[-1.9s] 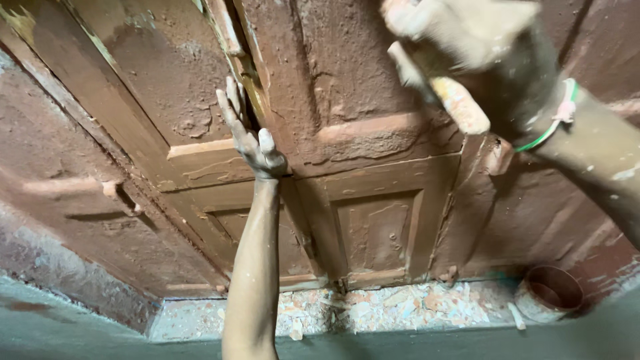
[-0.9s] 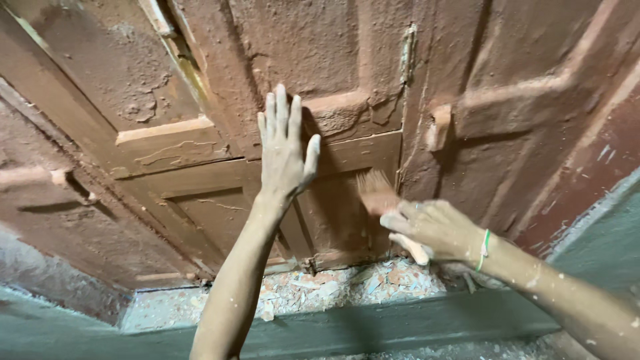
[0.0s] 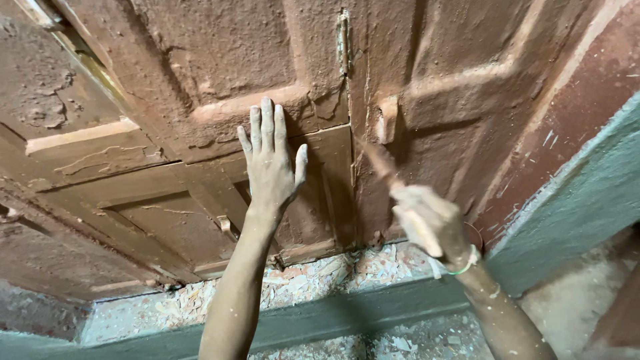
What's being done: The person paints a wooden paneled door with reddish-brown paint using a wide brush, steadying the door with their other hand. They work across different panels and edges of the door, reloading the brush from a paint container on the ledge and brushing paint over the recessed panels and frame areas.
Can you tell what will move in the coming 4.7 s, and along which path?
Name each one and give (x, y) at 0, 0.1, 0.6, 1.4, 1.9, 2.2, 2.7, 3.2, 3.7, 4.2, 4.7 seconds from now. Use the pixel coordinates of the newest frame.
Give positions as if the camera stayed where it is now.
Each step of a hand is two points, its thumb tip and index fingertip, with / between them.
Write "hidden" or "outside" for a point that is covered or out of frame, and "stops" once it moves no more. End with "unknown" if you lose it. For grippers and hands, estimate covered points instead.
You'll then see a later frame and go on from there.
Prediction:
wide paint brush: (396, 187) (419, 162) (388, 211) (368, 202) (371, 184) (372, 181) (334, 235) (286, 171) (258, 145) (271, 256) (258, 205)
left hand: (305, 146)/(276, 105) (306, 146)/(276, 105) (327, 175)/(301, 137) (332, 173)/(311, 134) (335, 169)/(316, 130) (337, 167)/(316, 127) (279, 181)/(248, 145) (242, 186)/(204, 152) (224, 195)/(194, 163) (234, 225)/(213, 200) (229, 229)/(217, 206)
right hand: (393, 218)/(394, 210) (407, 208)/(413, 200) (389, 226)/(394, 219) (362, 212)/(370, 199) (362, 206)/(369, 196) (362, 199)/(365, 185) (347, 245)/(327, 230) (295, 215)/(285, 197) (265, 201)/(259, 183) (276, 292)/(263, 269) (268, 253)/(268, 236)

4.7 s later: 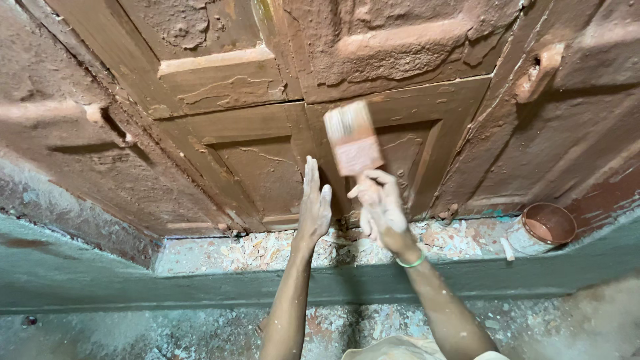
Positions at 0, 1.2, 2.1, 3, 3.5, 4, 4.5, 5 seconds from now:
wide paint brush: (360, 163) (434, 186) (535, 148) (537, 183) outside outside (584, 215) (565, 162)
left hand: (327, 185)/(312, 161) (398, 187)/(383, 154) (467, 181)/(452, 146) (503, 173)/(487, 139) (536, 172)/(521, 136) (547, 171)/(532, 136) (551, 175)/(538, 140) (510, 176)/(492, 144)
right hand: (368, 213)/(366, 196) (435, 216)/(436, 198) (521, 204)/(522, 180) (545, 198)/(538, 184) outside (638, 190)/outside (593, 205)/(596, 192) (564, 204)/(566, 180)

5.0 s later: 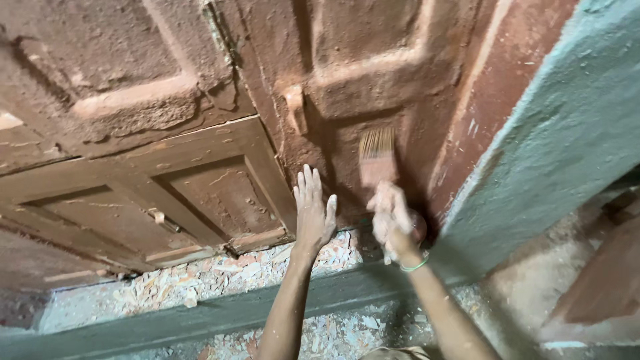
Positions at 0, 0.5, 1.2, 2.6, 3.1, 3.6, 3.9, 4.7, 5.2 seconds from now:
wide paint brush: (380, 178) (364, 162) (408, 221) (429, 244) (387, 235) (280, 267) (216, 297) (115, 277) outside
left hand: (333, 197)/(314, 169) (313, 210)/(293, 185) (374, 228)/(357, 201) (389, 241)/(377, 225) (334, 246)/(315, 216) (225, 289)/(194, 262) (154, 321)/(117, 297) (34, 289)/outside outside
right hand: (383, 217)/(384, 194) (364, 216)/(360, 196) (421, 247)/(413, 229) (440, 269)/(434, 255) (391, 265)/(394, 251) (283, 303)/(291, 280) (219, 327)/(226, 310) (117, 311)/(129, 290) outside

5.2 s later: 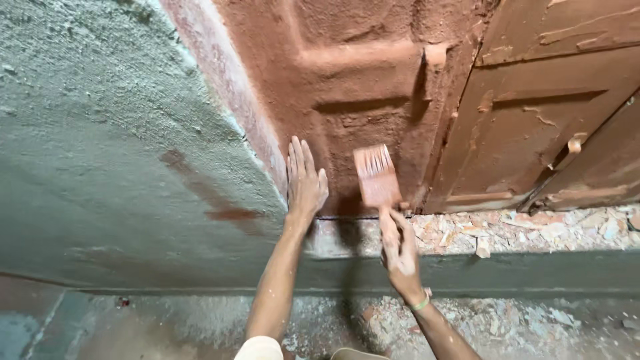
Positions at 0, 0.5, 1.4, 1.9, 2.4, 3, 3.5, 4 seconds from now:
wide paint brush: (382, 196) (337, 188) (344, 157) (346, 227) (360, 170) (372, 167) (373, 240) (393, 172)
left hand: (325, 171)/(303, 139) (309, 178)/(306, 136) stops
right hand: (386, 234)/(392, 211) (338, 211)/(342, 193) (344, 203)/(350, 179) (343, 230)/(347, 220) (360, 210)/(365, 187) (368, 208)/(376, 183) (371, 232)/(377, 225) (386, 215)/(394, 192)

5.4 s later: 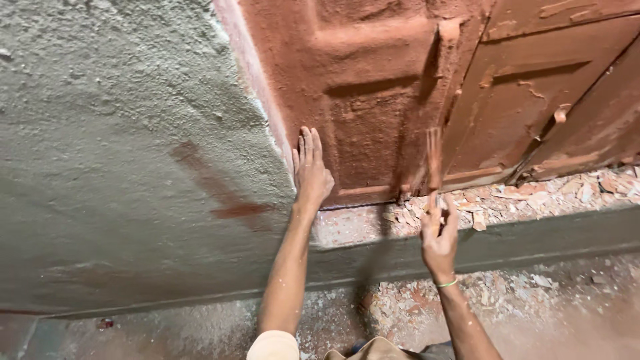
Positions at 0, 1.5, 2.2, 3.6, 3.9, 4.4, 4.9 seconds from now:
wide paint brush: (434, 183) (433, 131) (429, 160) (346, 219) (354, 126) (356, 193) (375, 209)
left hand: (322, 168)/(310, 124) (319, 168)/(310, 124) (321, 168)/(311, 124) (332, 206)/(310, 181) (332, 197)/(313, 173) (331, 189)/(313, 168) (349, 179)/(327, 152)
right hand: (425, 214)/(447, 191) (399, 170)/(416, 147) (400, 195)/(416, 173) (340, 220)/(337, 209) (350, 190)/(353, 163) (355, 202)/(354, 187) (373, 213)/(372, 198)

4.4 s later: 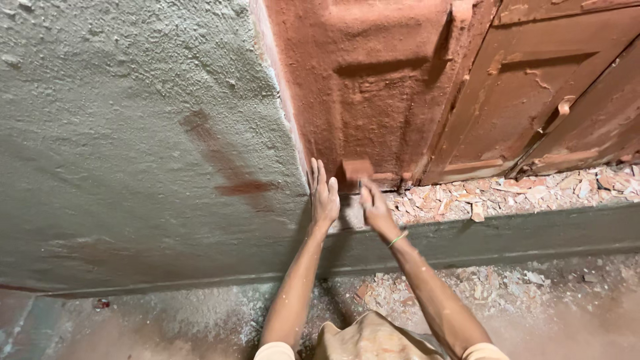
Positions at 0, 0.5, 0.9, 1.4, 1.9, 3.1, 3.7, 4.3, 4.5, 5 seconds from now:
wide paint brush: (360, 176) (377, 193) (410, 121) (407, 200) (443, 163) (483, 124) (452, 158) (439, 194) (454, 143) (427, 195)
left hand: (335, 171)/(318, 150) (353, 161)/(333, 134) (360, 153)/(337, 124) (375, 153)/(354, 123) (412, 153)/(391, 123) (421, 153)/(399, 129) (414, 155)/(393, 131) (412, 153)/(391, 130) (413, 154)/(393, 130) (405, 151)/(384, 129)
right hand: (359, 184)/(358, 170) (375, 197)/(375, 183) (397, 175)/(405, 151) (408, 195)/(406, 185) (444, 185)/(448, 166) (481, 170)/(489, 146) (462, 184)/(457, 162) (454, 204)/(440, 180) (466, 178)/(461, 157) (425, 193)/(419, 181)

